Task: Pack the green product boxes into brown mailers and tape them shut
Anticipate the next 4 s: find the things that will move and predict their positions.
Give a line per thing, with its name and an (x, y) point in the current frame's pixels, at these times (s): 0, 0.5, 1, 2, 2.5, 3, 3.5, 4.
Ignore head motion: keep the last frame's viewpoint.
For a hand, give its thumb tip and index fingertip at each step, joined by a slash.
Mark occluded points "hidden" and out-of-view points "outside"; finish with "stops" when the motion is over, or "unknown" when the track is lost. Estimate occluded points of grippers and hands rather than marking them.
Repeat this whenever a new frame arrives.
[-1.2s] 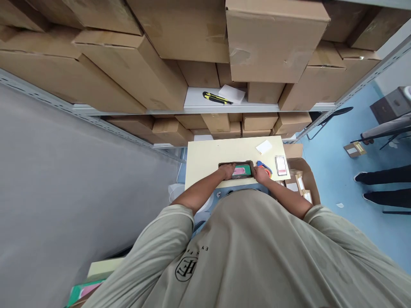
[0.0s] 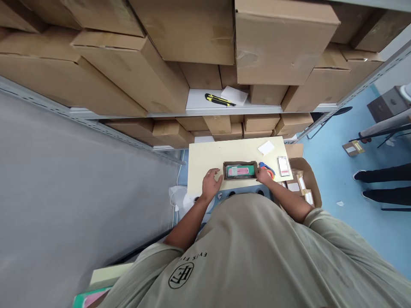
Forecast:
green and pink product box: (240, 171) (241, 165) (221, 166) outside outside outside outside outside
small brown cardboard mailer: (240, 170) (242, 164) (222, 165) outside outside outside outside outside
left hand: (220, 176)/(221, 170) (211, 214)/(209, 209) (228, 262)/(226, 258) outside (151, 302)/(140, 292) outside outside outside
right hand: (257, 173)/(256, 174) (256, 165)/(256, 168) (236, 162)/(236, 164) outside (117, 289)/(117, 291) (104, 290)/(104, 293) outside outside

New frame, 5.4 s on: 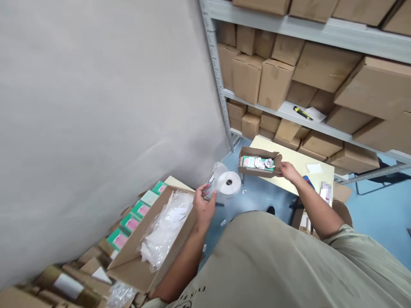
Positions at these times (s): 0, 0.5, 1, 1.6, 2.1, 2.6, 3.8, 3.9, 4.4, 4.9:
green and pink product box: (256, 163) (289, 166) (289, 168) (286, 167) (286, 167) hidden hidden hidden hidden hidden
small brown cardboard mailer: (259, 163) (288, 166) (288, 169) (287, 169) (287, 169) (286, 171) stops
blue and orange tape dispenser: (308, 184) (308, 184) (308, 184) (308, 184) (308, 184) (308, 184) (308, 183) (310, 179) (291, 164) (291, 165)
crumpled white packing paper wad: (263, 163) (293, 168) (292, 170) (290, 170) (290, 170) hidden hidden hidden hidden hidden
left hand: (215, 189)/(208, 185) (268, 173)/(266, 169) (283, 163)/(284, 164) (284, 171)/(286, 161) (281, 169)/(285, 158) (279, 167)/(280, 166) (274, 172)/(280, 170) (274, 171)/(280, 169) (275, 172)/(281, 169) (282, 153)/(282, 160)
right hand: (274, 166)/(277, 169) (298, 169)/(300, 173) (298, 174)/(297, 175) (291, 179)/(292, 174) (297, 177)/(295, 173) (296, 177)/(295, 174) (311, 183)/(310, 184) (313, 181)/(313, 181) (296, 170)/(297, 159) (295, 171)/(296, 161)

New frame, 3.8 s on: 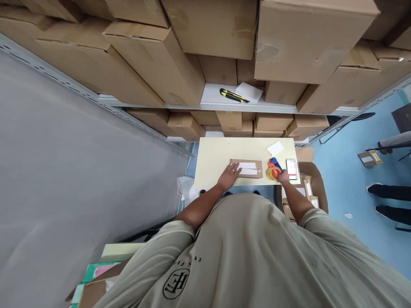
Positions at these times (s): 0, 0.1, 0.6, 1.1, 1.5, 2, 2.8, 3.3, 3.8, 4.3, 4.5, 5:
blue and orange tape dispenser: (274, 169) (275, 164) (249, 160) (249, 162) (246, 163) (245, 163) (252, 165) (253, 165) (253, 165) (283, 162) (282, 164) (272, 166)
left hand: (235, 176)/(242, 169) (235, 176)/(241, 169) (236, 176)/(241, 170) (234, 155)/(237, 162) (235, 161)/(232, 163) (226, 161)/(225, 162) (228, 165)/(225, 167) unknown
right hand: (276, 169)/(276, 169) (277, 167)/(278, 165) (256, 166)/(253, 154) (256, 168)/(253, 155) (255, 169)/(251, 156) (257, 168)/(251, 155) (263, 169)/(257, 158) (263, 169)/(257, 157) (264, 168)/(257, 157) (291, 165)/(287, 155) (292, 167)/(284, 158) (278, 168)/(270, 160)

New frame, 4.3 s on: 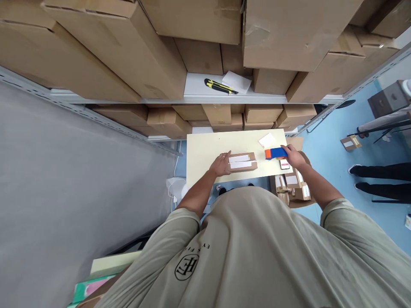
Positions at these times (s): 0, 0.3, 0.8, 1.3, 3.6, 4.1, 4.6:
blue and orange tape dispenser: (276, 153) (275, 155) (266, 158) (273, 160) (270, 163) stops
left hand: (231, 172)/(231, 151) (230, 173)/(232, 152) (243, 174)/(243, 151) (250, 171)/(253, 156) (223, 160)/(215, 156) unknown
right hand: (284, 155)/(279, 146) (284, 157)/(277, 149) (271, 159)/(263, 152) (262, 163)/(259, 162) (258, 158)/(260, 157) (252, 160)/(251, 158) (261, 162)/(260, 158)

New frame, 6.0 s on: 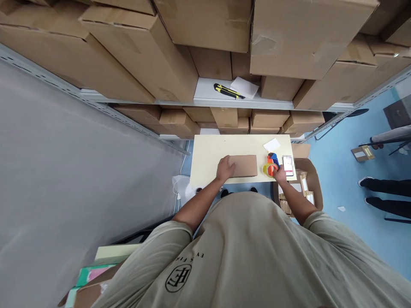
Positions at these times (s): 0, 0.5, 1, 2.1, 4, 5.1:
blue and orange tape dispenser: (272, 164) (260, 152) (246, 144) (240, 144) (244, 146) (268, 156)
left hand: (236, 162)/(230, 156) (244, 141)/(245, 148) unknown
right hand: (274, 169)/(275, 167) (265, 158)/(266, 150) (255, 145)/(252, 140) (246, 142)/(246, 139) (251, 146)/(250, 143) (276, 157)/(273, 152)

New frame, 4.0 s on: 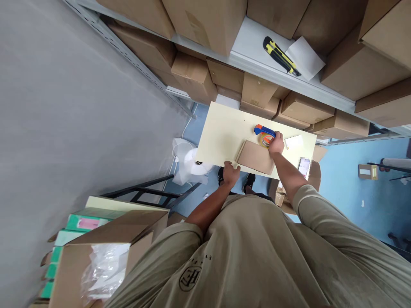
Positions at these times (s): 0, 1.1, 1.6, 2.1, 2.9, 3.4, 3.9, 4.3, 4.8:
small brown cardboard mailer: (256, 157) (251, 153) (247, 147) (245, 144) (254, 151) (253, 152) (247, 146) (248, 152) (249, 154)
blue and orange tape dispenser: (266, 135) (286, 154) (286, 166) (281, 169) (273, 174) (280, 175) (282, 182) (273, 180) (277, 186)
left hand: (241, 165)/(235, 163) (242, 164)/(253, 149) (239, 159)/(245, 139) (247, 157)/(244, 136) (245, 172)/(257, 161) (244, 159)/(260, 164) (246, 162)/(262, 143) (257, 166)/(258, 141) (264, 166)/(255, 142)
right hand: (274, 138)/(272, 133) (294, 158)/(293, 151) (293, 172)/(292, 164) unknown

